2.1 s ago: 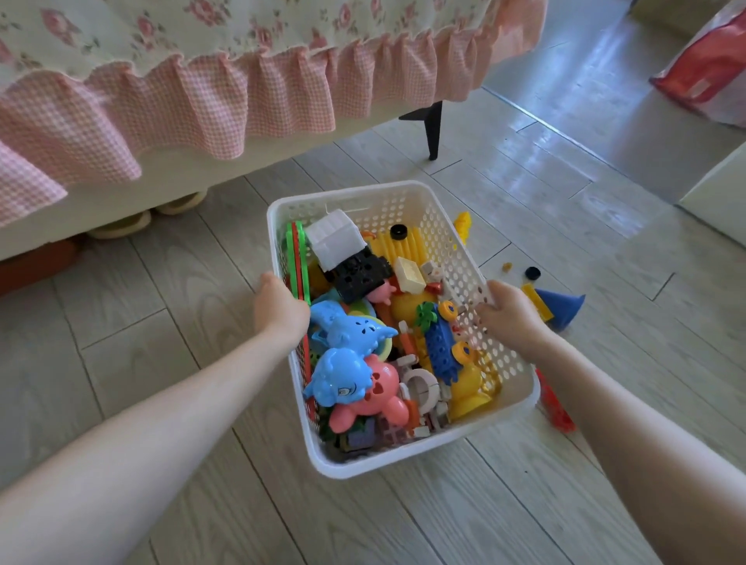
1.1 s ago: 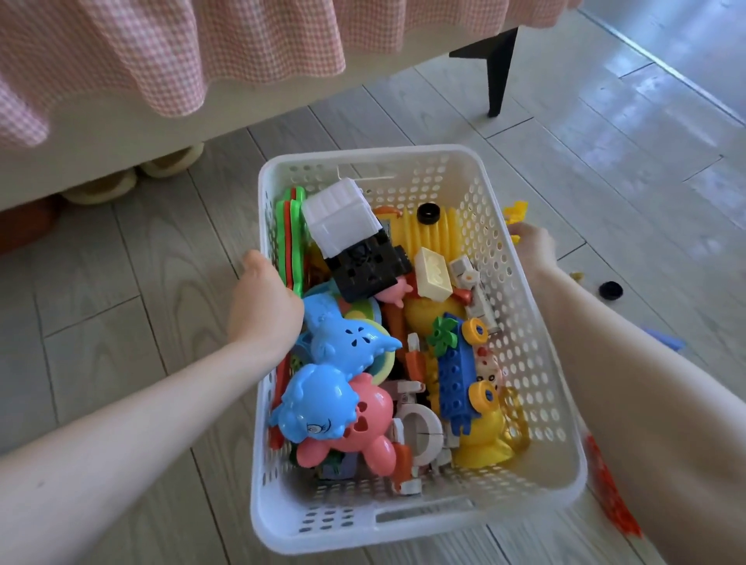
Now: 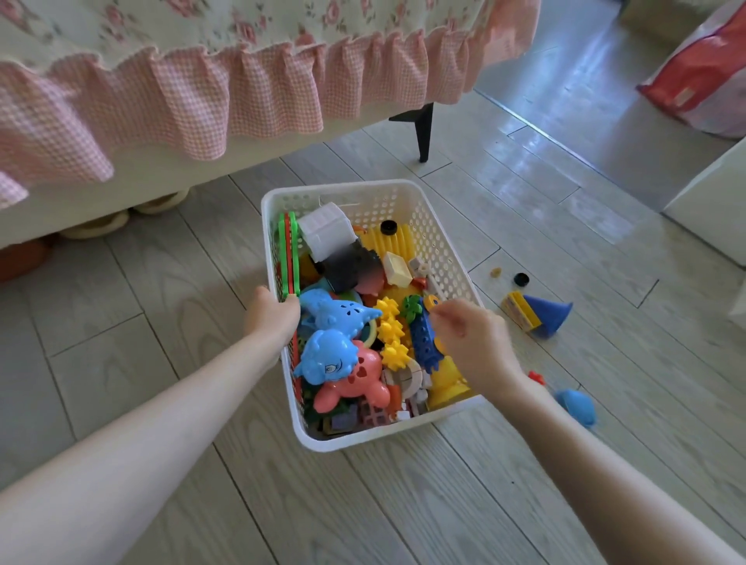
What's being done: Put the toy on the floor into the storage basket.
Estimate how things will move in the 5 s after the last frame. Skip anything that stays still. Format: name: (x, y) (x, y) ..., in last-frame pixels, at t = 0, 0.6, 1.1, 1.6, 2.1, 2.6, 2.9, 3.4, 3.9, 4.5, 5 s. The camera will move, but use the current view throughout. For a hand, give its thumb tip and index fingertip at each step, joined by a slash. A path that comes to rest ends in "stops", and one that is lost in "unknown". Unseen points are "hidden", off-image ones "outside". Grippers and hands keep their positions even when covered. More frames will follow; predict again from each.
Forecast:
white basket full of toys: (373, 315) (415, 343) (427, 358) (426, 354) (427, 354) (431, 357) (430, 355) (431, 355) stops
blue toy funnel: (549, 315) (549, 315) (549, 315) (529, 309) (519, 300) (527, 260) (466, 321) (466, 303) (427, 242) stops
small yellow labelled box: (521, 311) (521, 311) (521, 311) (517, 309) (527, 292) (547, 245) (486, 298) (491, 279) (432, 229) (464, 270) (473, 253)
left hand: (289, 294)/(271, 291) (316, 315)/(317, 300) (344, 284)/(335, 278) (334, 288)/(329, 268) stops
right hand: (434, 312)/(426, 309) (518, 345)/(510, 347) (543, 312)/(544, 306) (513, 319)/(536, 309) (522, 295)/(523, 299) (540, 243)/(534, 252) (478, 301)/(476, 306) (484, 283)/(481, 285) (434, 226)/(434, 226) (469, 269)/(473, 271) (485, 256)/(475, 268)

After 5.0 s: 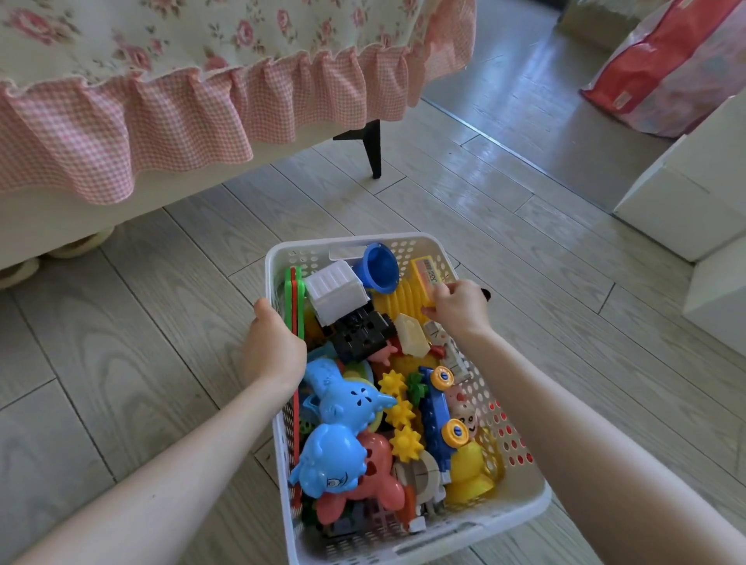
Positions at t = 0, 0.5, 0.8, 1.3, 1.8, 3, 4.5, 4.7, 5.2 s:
white basket full of toys: (394, 396) (391, 393) (389, 392) (391, 390) (393, 386) (387, 392) (348, 434) stops
small yellow labelled box: (427, 280) (435, 324) stops
small black toy wheel: (485, 295) (485, 295) (484, 295) (483, 295) (476, 300) (423, 363) stops
red gear toy: (519, 434) (519, 434) (519, 434) (519, 434) (519, 434) (519, 434) (496, 416) (506, 415) (468, 388)
right hand: (438, 282)/(429, 296) (421, 275)/(422, 281) (498, 261)/(488, 260) (481, 297)/(487, 284) (469, 298)/(477, 301) (438, 294)/(432, 276) (506, 427)/(510, 412) (508, 410)/(513, 400) (464, 382)/(464, 382)

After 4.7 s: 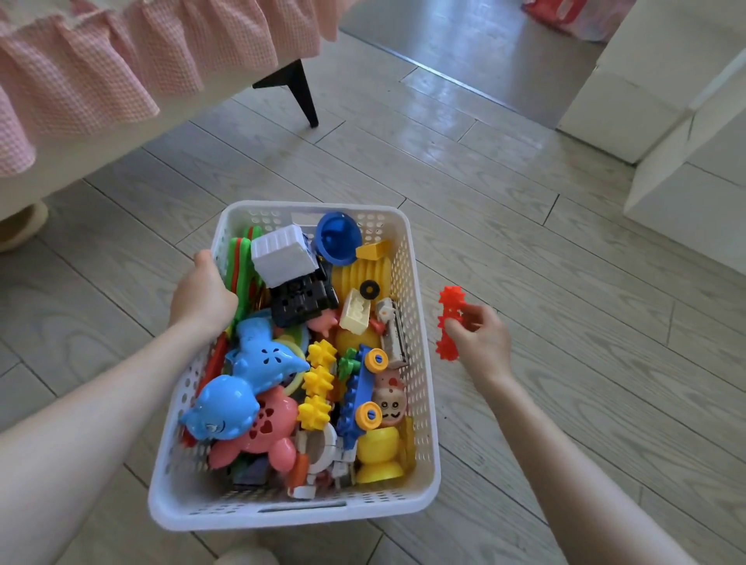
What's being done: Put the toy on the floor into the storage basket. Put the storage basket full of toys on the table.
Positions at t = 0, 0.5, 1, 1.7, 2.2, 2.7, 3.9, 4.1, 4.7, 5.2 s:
white basket full of toys: (308, 363) (310, 359) (308, 362) (308, 360) (309, 359) (306, 359) (318, 348) (319, 350) (321, 335) (336, 145)
red gear toy: (450, 323) (400, 299) (390, 318) stops
light blue round animal toy: (481, 335) (481, 335) (481, 335) (455, 321) (439, 348) (451, 350) (313, 484) (333, 458) stops
left hand: (220, 290)/(214, 265) (224, 289)/(216, 260) (216, 293)/(211, 263) (219, 292)/(214, 264) (217, 292)/(212, 263) (217, 292)/(212, 262) (218, 283)/(217, 259) (224, 306)/(215, 295) (222, 320)/(233, 296) (190, 120)/(202, 106)
right hand: (449, 316)/(453, 307) (393, 291)/(395, 292) (393, 283)/(386, 287) (477, 319)/(477, 306) (414, 348)/(430, 317) (439, 352)/(451, 340) (284, 482)/(278, 460) (372, 346)/(364, 337) (411, 319)/(400, 306) (474, 132)/(462, 95)

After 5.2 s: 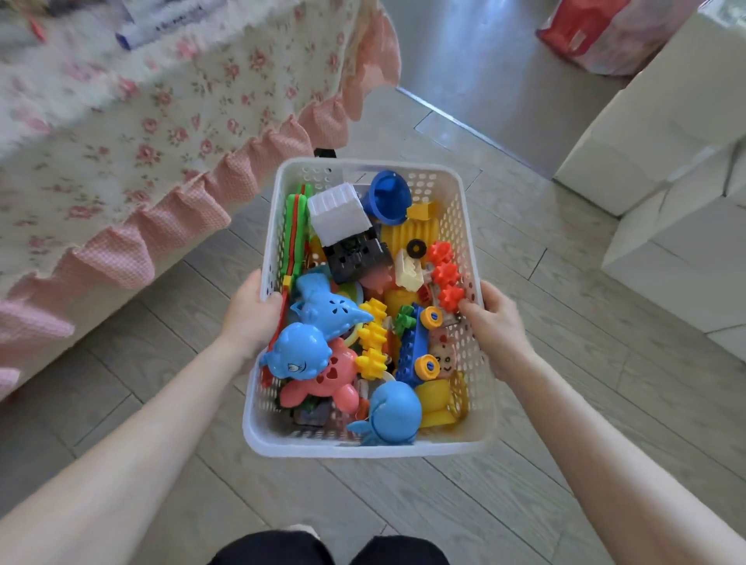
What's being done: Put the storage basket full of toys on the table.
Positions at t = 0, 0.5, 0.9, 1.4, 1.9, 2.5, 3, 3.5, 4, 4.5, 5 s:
white basket full of toys: (369, 305) (411, 51) hidden hidden hidden hidden hidden hidden hidden hidden hidden
left hand: (278, 288)/(281, 267) outside unknown

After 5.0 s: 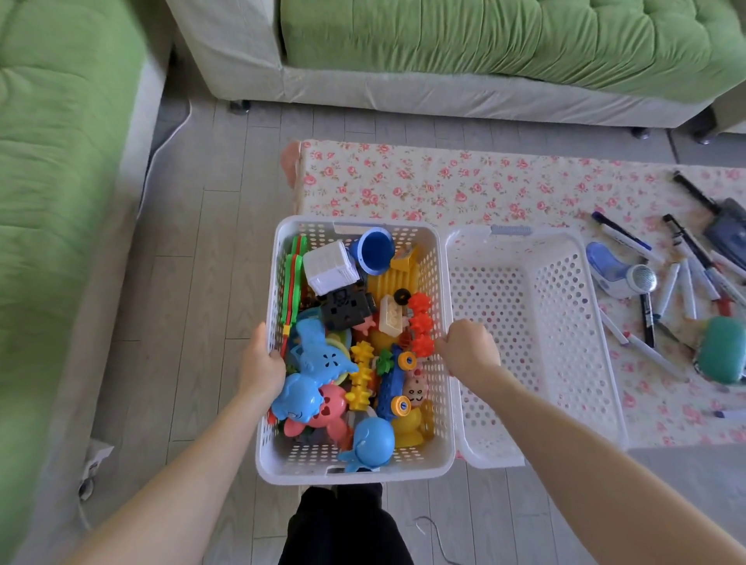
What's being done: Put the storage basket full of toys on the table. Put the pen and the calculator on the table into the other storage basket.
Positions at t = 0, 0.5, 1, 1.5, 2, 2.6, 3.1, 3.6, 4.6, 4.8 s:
white basket full of toys: (358, 347) (353, 346) (323, 330) stops
white perforated basket with grey handles: (530, 341) (530, 341) (530, 341) (530, 341) (530, 341) (574, 321) (633, 297) (610, 250) (561, 199) (571, 204)
white and blue lint remover: (619, 270) (619, 270) (619, 270) (619, 270) (619, 270) (619, 270) (619, 270) (619, 270) (690, 231) (686, 223)
left hand: (273, 346)/(272, 323) (290, 336)/(278, 304) (462, 397)/(443, 364) (547, 419)/(506, 385) (500, 401)/(477, 378) (534, 354)/(487, 320) (605, 291)/(569, 261) (595, 230)/(554, 215) (554, 191)/(537, 173) (563, 194)/(549, 172)
right hand: (456, 342)/(454, 354) (476, 354)/(472, 351) (675, 460)/(685, 491) (742, 455)/(732, 472) (629, 414)/(627, 395) (673, 404)/(655, 389) outside/(738, 402) (735, 325)/(718, 316) (657, 254)/(660, 257) (631, 256)/(632, 251)

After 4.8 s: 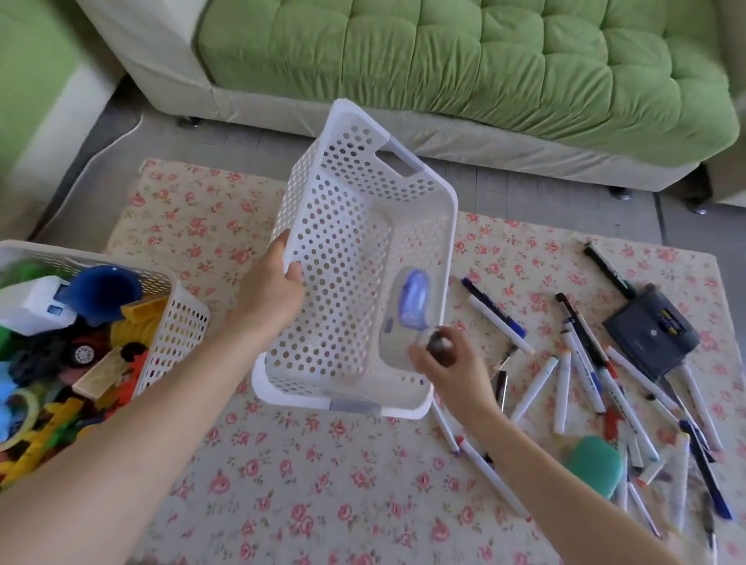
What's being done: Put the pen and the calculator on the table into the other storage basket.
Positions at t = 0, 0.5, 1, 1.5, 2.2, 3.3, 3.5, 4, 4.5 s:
white perforated basket with grey handles: (359, 268) (362, 286) (333, 281) (369, 266) (385, 277) (397, 288) (405, 265) (401, 240) (405, 256)
white and blue lint remover: (414, 320) (366, 366) (409, 345) stops
white marker with purple cap: (445, 428) (436, 410) (428, 394) (510, 360) (491, 402) (370, 341) (377, 338) stops
black marker: (501, 391) (501, 391) (501, 391) (501, 391) (496, 410) (378, 349) (385, 318) stops
thin clear and black pen: (505, 360) (505, 360) (505, 360) (486, 382) hidden hidden (383, 306) stops
pair of blue and white markers: (497, 315) (497, 315) (497, 315) (497, 315) (497, 315) (497, 315) (497, 315) (491, 300) (522, 317)
left hand: (292, 255)/(294, 226) (291, 274)/(288, 246) (262, 274)/(266, 249) (304, 254)/(308, 234) (331, 267)/(335, 243) (334, 278)/(333, 251) (346, 253)/(344, 229) (357, 228)/(353, 204) (363, 250)/(356, 217)
right hand: (409, 347)/(422, 339) (372, 374)/(381, 382) (431, 412)/(439, 413) (507, 366)/(506, 375) (490, 423)/(501, 427) (372, 360)/(374, 367) (400, 349)/(394, 358) (500, 314)/(507, 305) (515, 346)/(517, 347)

